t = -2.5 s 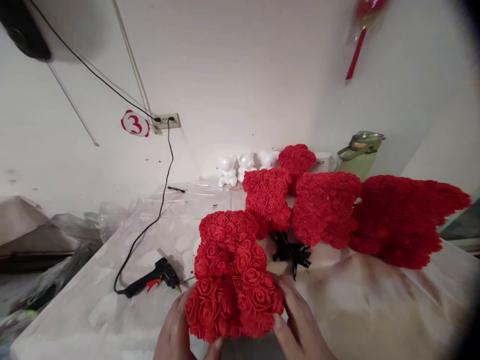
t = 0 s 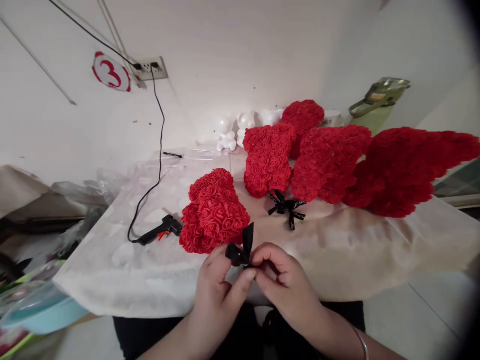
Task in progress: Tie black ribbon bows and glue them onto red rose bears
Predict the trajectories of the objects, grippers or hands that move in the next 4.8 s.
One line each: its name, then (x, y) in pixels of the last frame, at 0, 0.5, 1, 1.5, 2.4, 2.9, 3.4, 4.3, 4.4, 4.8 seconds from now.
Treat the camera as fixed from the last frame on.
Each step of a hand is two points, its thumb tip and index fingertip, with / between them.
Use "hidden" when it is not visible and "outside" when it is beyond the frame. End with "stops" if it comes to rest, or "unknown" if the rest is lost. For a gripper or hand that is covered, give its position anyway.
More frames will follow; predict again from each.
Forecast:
black ribbon bow: (243, 256) (251, 267) (241, 260) (250, 270) (236, 275) (233, 279) (233, 283) (235, 283) (235, 284) (233, 279)
black hot glue gun: (165, 227) (165, 227) (165, 227) (165, 227) (165, 227) (166, 229) (132, 236) (181, 240) (162, 230) (147, 219)
left hand: (250, 268)/(250, 262) (255, 274)/(254, 286) (241, 256)/(245, 262) (248, 271)/(240, 288) (211, 267)/(217, 263) (166, 235)/(155, 236) (148, 246)/(128, 247) (182, 249)/(164, 241) (169, 241)/(149, 234) (151, 227)/(140, 229)
right hand: (255, 269)/(255, 269) (255, 259)/(256, 267) (254, 264)/(256, 282) (270, 263)/(263, 240) (257, 274)/(255, 281) (253, 278)/(249, 285) (248, 276)/(243, 291) stops

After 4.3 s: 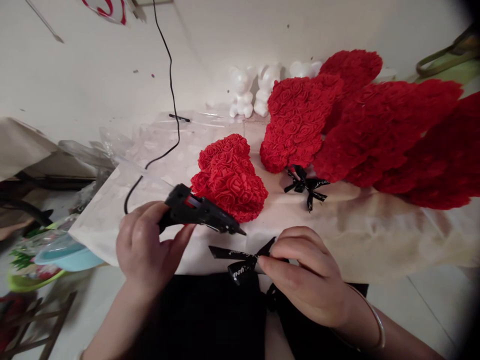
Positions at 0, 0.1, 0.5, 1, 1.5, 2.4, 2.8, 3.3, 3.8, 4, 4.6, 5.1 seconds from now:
red rose bear: (231, 179) (231, 179) (231, 179) (231, 179) (231, 179) (231, 179) (212, 188) (229, 191) (234, 193) (235, 193) (241, 192) (242, 191)
black ribbon bow: (250, 260) (249, 260) (246, 253) (240, 252) (236, 250) (188, 246) (156, 223) (217, 193) (220, 196) (220, 194) (224, 197) (225, 196)
black hot glue gun: (187, 208) (166, 196) (151, 183) (158, 187) (160, 184) stops
left hand: (189, 218)/(168, 208) (174, 208)/(152, 198) (155, 192)/(144, 193) (162, 191)/(145, 190) (158, 196)/(155, 190) (176, 247)/(178, 250) (137, 228)/(142, 228) (206, 189)/(208, 190) (214, 194)/(202, 180) (201, 203)/(195, 183) (229, 217)/(229, 198) (225, 220)/(231, 201)
right hand: (270, 258)/(260, 268) (271, 257)/(261, 266) (266, 253)/(258, 267) (259, 252)/(249, 259) (255, 252)/(246, 258) (225, 227)/(226, 187) (216, 221)/(209, 198) (242, 243)/(239, 228) (248, 250)/(246, 239) (251, 247)/(252, 237) stops

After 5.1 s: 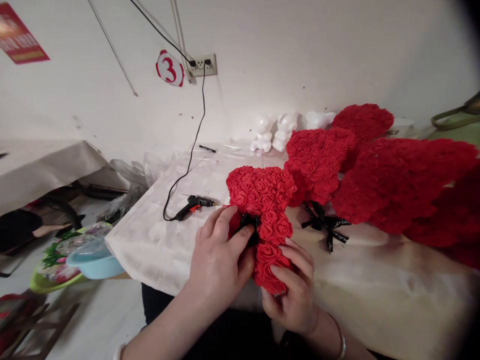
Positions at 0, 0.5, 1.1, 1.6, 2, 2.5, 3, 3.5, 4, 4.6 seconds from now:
red rose bear: (263, 220) (262, 220) (260, 220) (258, 225) (257, 222) (254, 220) stops
black ribbon bow: (250, 223) (248, 223) (248, 228) (250, 244) (255, 250) (256, 245) (258, 244) (262, 247) (263, 247) (257, 246)
left hand: (248, 246)/(254, 228) (242, 246)/(250, 226) (239, 244)/(242, 228) (242, 237)/(238, 240) (244, 248)/(241, 251) (245, 248)/(243, 249) (246, 255)/(244, 247) (257, 262)/(249, 257) (254, 261)/(251, 257) (250, 248)/(242, 255)
right hand: (270, 281)/(271, 270) (270, 281)/(271, 271) (270, 281)/(270, 270) (284, 278)/(307, 236) (272, 243)/(276, 206) (265, 248)/(274, 203) (272, 244)/(272, 200) (276, 242)/(271, 199) (274, 244)/(271, 200) (272, 238)/(271, 202)

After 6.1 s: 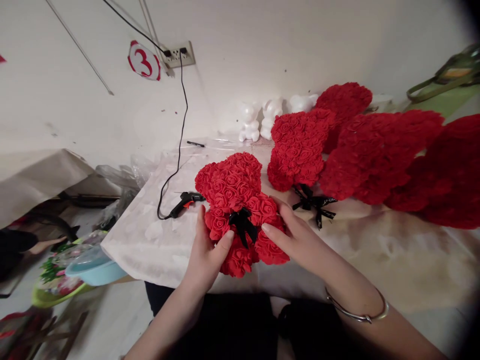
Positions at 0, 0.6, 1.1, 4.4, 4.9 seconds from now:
red rose bear: (239, 208) (241, 166) (240, 171) (235, 150) (236, 147)
left hand: (229, 230)/(205, 205) (233, 204)/(207, 170) (237, 203)/(219, 185) unknown
right hand: (262, 225)/(262, 198) (258, 201)/(272, 168) (256, 207)/(262, 185) (250, 190)/(255, 171) (309, 195)/(310, 190)

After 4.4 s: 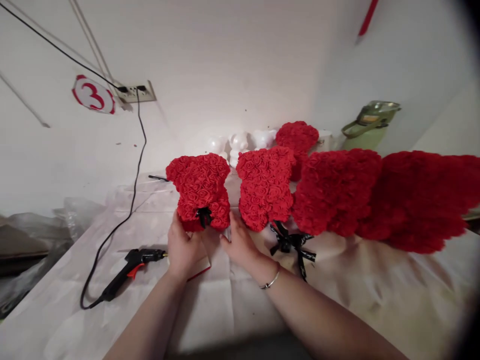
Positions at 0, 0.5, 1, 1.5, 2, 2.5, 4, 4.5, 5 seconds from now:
black ribbon bow: (298, 246) (292, 238) (299, 234) (261, 244) (236, 251) (244, 259) (242, 262) stops
right hand: (222, 236)/(227, 211) (287, 240)/(287, 231) (302, 236)/(293, 234) (268, 247)/(268, 243) (243, 256)/(245, 242) (246, 251)/(246, 256) (245, 246)/(246, 256) (242, 253)/(243, 265) (243, 253)/(251, 276)

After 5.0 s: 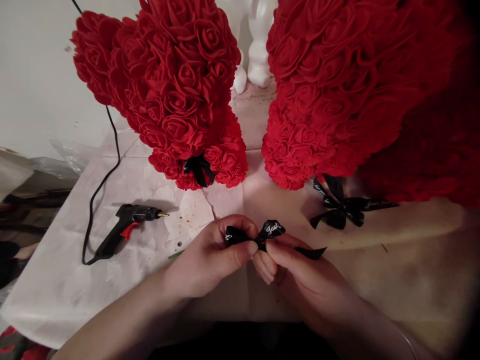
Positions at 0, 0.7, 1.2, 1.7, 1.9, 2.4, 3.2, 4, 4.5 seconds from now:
black ribbon bow: (259, 240) (265, 263) (268, 258) (269, 255) (268, 254) (266, 257) (267, 249) (266, 247) (270, 259)
left hand: (263, 246)/(256, 246) (258, 276)/(260, 273) (279, 277)/(272, 282) (274, 259)/(267, 268) (271, 259)/(269, 267) (272, 267)/(264, 266) (269, 246)/(268, 252) (270, 254)/(264, 253) (270, 278)/(268, 282)
right hand: (265, 238)/(278, 274) (264, 264)/(264, 233) (270, 245)/(274, 254) (267, 246)/(279, 267) (267, 246)/(279, 267) (267, 249)/(275, 270) (275, 231)/(277, 254) (292, 222)/(283, 239) (266, 250)/(265, 254)

